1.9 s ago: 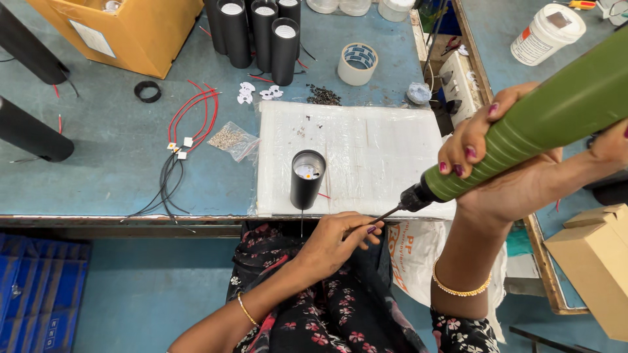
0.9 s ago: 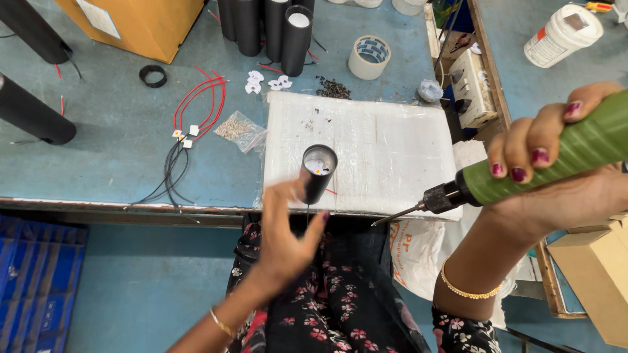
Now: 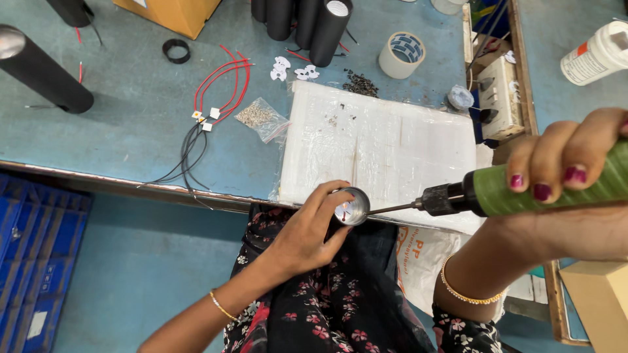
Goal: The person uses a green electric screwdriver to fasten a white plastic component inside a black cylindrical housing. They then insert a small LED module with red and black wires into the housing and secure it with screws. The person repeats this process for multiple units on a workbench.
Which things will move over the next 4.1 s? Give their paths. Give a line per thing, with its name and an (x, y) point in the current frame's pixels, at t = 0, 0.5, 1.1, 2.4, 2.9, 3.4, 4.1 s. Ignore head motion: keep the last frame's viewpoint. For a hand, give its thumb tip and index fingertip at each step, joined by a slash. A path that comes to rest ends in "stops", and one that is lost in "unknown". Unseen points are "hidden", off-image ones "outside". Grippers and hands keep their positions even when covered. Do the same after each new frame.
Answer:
green electric screwdriver: (540, 184) (493, 182) (487, 176) (463, 196) (467, 194) (483, 189) (483, 179)
black cylindrical housing: (349, 207) (353, 205) (355, 203) stops
right hand: outside/(612, 148) outside/(535, 163) (627, 209)/(528, 159) (589, 265)/(509, 176) (589, 277)/(496, 171) (610, 269)/(491, 182) (605, 258)/(483, 172)

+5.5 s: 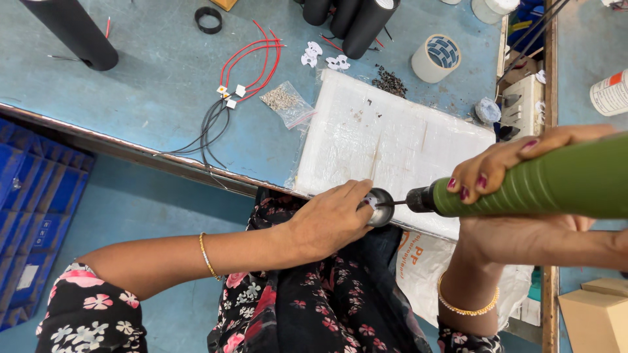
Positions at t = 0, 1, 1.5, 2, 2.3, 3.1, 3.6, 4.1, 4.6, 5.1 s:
green electric screwdriver: (530, 184) (578, 178) (597, 112) stops
black cylindrical housing: (377, 207) (375, 209) (374, 209) (373, 210) (375, 207) (372, 206) (371, 209) (372, 220) (377, 220) (372, 212)
left hand: (364, 229)/(365, 209) (365, 232)/(363, 213) (363, 232)/(364, 213) (364, 232)/(361, 213) (363, 226)/(360, 209) (361, 231)/(364, 198) (351, 225)/(375, 197) (356, 213)/(372, 193) (361, 209)/(377, 190) (357, 232)/(358, 207)
right hand: outside/(519, 182) (584, 181)/(575, 165) (378, 237)/(378, 197) (388, 224)/(373, 199) (386, 224)/(375, 194) (382, 227)/(376, 194) (356, 228)/(385, 180) (358, 233)/(383, 184) (358, 227)/(383, 185) (355, 227)/(381, 183)

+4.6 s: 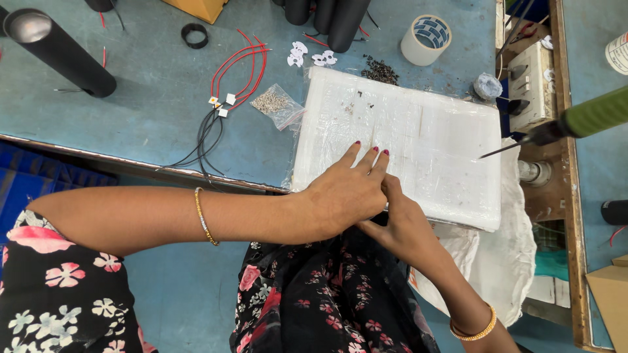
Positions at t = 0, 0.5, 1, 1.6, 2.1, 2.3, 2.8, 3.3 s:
black cylindrical housing: (373, 211) (366, 203) (366, 203) (370, 199) (369, 198) (370, 200) (358, 197) (356, 197)
left hand: (356, 202)/(370, 181) (351, 225)/(351, 199) (342, 219)/(350, 194) (350, 213)/(365, 190) (349, 212)/(344, 200) (349, 212)/(349, 200) (348, 228)/(358, 205) (347, 224)/(356, 203)
right hand: (356, 220)/(377, 175) (352, 220)/(373, 173) (357, 221)/(373, 178) (365, 221)/(381, 170) (394, 147)/(383, 136) (410, 176)/(403, 160) (364, 238)/(379, 200) (374, 233)/(371, 200)

